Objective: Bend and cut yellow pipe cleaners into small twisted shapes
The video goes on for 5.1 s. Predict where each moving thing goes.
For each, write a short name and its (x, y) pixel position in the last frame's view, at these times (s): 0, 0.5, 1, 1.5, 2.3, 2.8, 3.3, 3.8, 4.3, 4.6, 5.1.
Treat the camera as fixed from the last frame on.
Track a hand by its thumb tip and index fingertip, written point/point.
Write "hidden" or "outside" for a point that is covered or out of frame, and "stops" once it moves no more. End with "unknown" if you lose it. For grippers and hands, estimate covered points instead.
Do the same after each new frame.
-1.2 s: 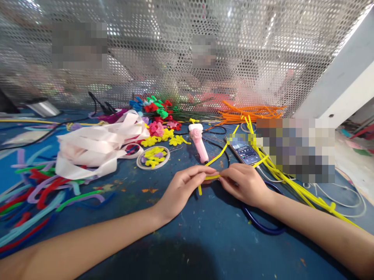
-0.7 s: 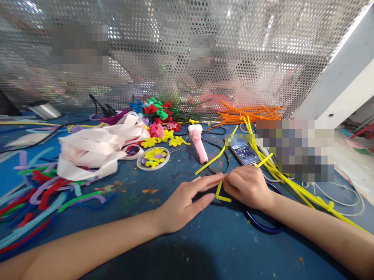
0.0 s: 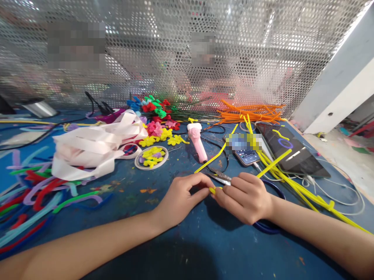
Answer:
yellow pipe cleaner: (213, 191) (214, 184) (212, 181) (216, 184) (211, 176) (213, 175) (211, 179) (205, 196) (212, 185) (204, 186) (211, 187)
left hand: (212, 189)/(214, 191) (208, 178)/(202, 179) (206, 178)/(199, 178) (208, 193)/(215, 186) (205, 178)/(209, 170) (203, 174)/(208, 172) (205, 185)/(207, 184) (215, 190)/(205, 203) (212, 182)/(209, 191) (214, 186)/(207, 198) (211, 182)/(212, 184)
right hand: (218, 198)/(220, 196) (221, 195)/(220, 201) (219, 184)/(216, 174) (217, 184)/(221, 198) (213, 180)/(213, 180) (213, 179)/(217, 184) (213, 186)/(214, 188) (219, 212)/(214, 217) (213, 188)/(215, 187) (216, 195)/(220, 202) (213, 186)/(213, 195)

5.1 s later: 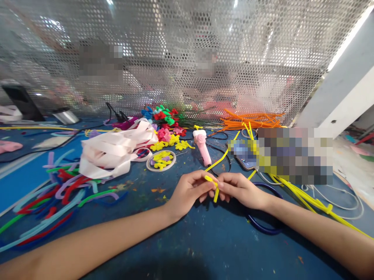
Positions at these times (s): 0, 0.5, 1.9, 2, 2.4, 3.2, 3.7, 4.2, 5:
yellow pipe cleaner: (215, 187) (217, 193) (218, 193) (218, 195) (217, 182) (220, 184) (217, 181) (202, 164) (202, 168)
left hand: (216, 182)/(216, 184) (220, 189)/(215, 195) (216, 189)/(209, 190) (216, 191)/(210, 192) (216, 181)/(212, 181) (217, 184)/(218, 182) (219, 183)/(219, 182) (205, 163)/(202, 165) (202, 161)/(200, 163)
right hand: (218, 185)/(217, 194) (215, 187)/(220, 187) (221, 187)/(218, 190) (220, 190)/(216, 193) (219, 181)/(218, 181) (221, 177)/(221, 182) (221, 180)/(222, 176) (221, 192)/(204, 192) (219, 205)/(209, 221)

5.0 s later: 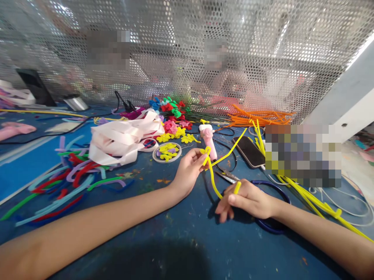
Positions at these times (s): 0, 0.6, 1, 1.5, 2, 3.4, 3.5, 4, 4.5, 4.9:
yellow pipe cleaner: (209, 162) (224, 182) (226, 188) (228, 193) (226, 179) (238, 212) (234, 201) (221, 179) (221, 172) (221, 173)
left hand: (209, 155)/(206, 157) (221, 179)/(223, 181) (221, 186)/(225, 186) (227, 188)/(227, 190) (225, 178)/(225, 179) (237, 217)/(235, 222) (234, 203)/(232, 207) (219, 177)/(218, 179) (222, 173)/(221, 170) (222, 173)/(221, 174)
right hand: (226, 200)/(214, 215) (225, 186)/(225, 218) (224, 187)/(223, 210) (225, 194)/(219, 174) (226, 176)/(221, 171) (251, 157)/(249, 157) (247, 159)/(248, 155) (227, 183)/(222, 178) (228, 178)/(222, 178) (231, 178)/(223, 174)

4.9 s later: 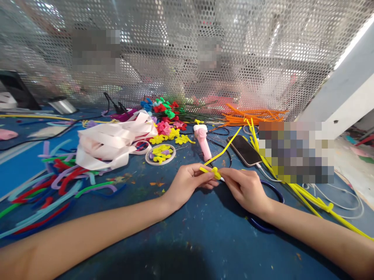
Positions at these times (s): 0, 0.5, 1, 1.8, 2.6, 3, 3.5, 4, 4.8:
yellow pipe cleaner: (215, 173) (215, 173) (216, 178) (214, 175) (215, 185) (217, 178) (215, 172) (215, 179) (216, 175)
left hand: (216, 174)/(216, 174) (215, 174)/(214, 174) (217, 180)/(215, 183) (214, 172)/(213, 170) (219, 181)/(201, 171) (218, 180)/(217, 174) (215, 172)/(209, 168) (216, 182)/(215, 192) (214, 180)/(211, 191)
right hand: (225, 178)/(218, 174) (225, 178)/(218, 172) (224, 188)/(216, 183) (222, 181)/(217, 172) (223, 187)/(215, 185) (224, 180)/(218, 178) (222, 177)/(217, 171) (221, 187)/(220, 183) (223, 181)/(222, 184)

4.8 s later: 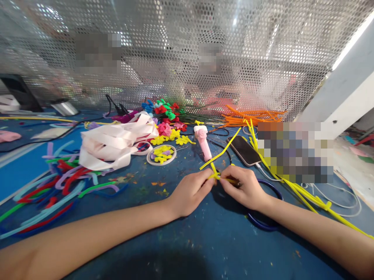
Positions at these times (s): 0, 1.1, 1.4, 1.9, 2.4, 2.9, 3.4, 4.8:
yellow pipe cleaner: (216, 175) (216, 175) (216, 176) (221, 181) (223, 190) (216, 183) (215, 184) (209, 172)
blue-handled scissors: (252, 206) (252, 206) (252, 206) (252, 206) (252, 206) (252, 206) (252, 206) (247, 192)
left hand: (214, 179)/(212, 190) (216, 182)/(216, 188) (217, 184)/(218, 188) (219, 189)/(220, 191) (223, 200)/(214, 207) (217, 183)/(209, 195) (215, 183)/(209, 193) (207, 175)/(213, 182)
right hand: (223, 180)/(222, 183) (223, 180)/(218, 182) (222, 182)/(217, 186) (219, 184)/(221, 182) (220, 203)/(213, 181) (223, 187)/(217, 186) (220, 189)/(220, 193) (253, 197)/(257, 189)

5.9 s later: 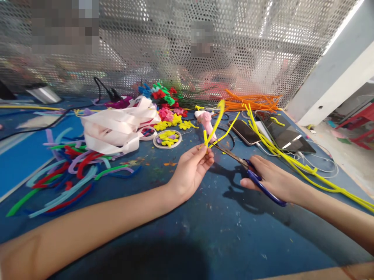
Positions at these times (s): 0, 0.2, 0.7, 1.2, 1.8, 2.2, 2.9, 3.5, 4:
yellow pipe cleaner: (209, 142) (212, 147) (210, 153) (217, 156) (216, 151) (206, 158) (212, 167) (176, 128) hidden
blue-handled scissors: (249, 170) (245, 171) (241, 174) (250, 173) (251, 167) stops
left hand: (208, 147)/(209, 150) (213, 152)/(213, 156) (217, 154)/(215, 158) (219, 156)/(222, 156) (213, 147)/(219, 148) (196, 135)/(226, 144) (212, 145)/(225, 153) (176, 108)/(187, 122) (175, 111)/(180, 121)
right hand: (239, 181)/(252, 176) (235, 184)/(250, 177) (228, 180)/(246, 187) (253, 177)/(265, 176) (220, 151)/(223, 162) (210, 158)/(212, 167) unknown

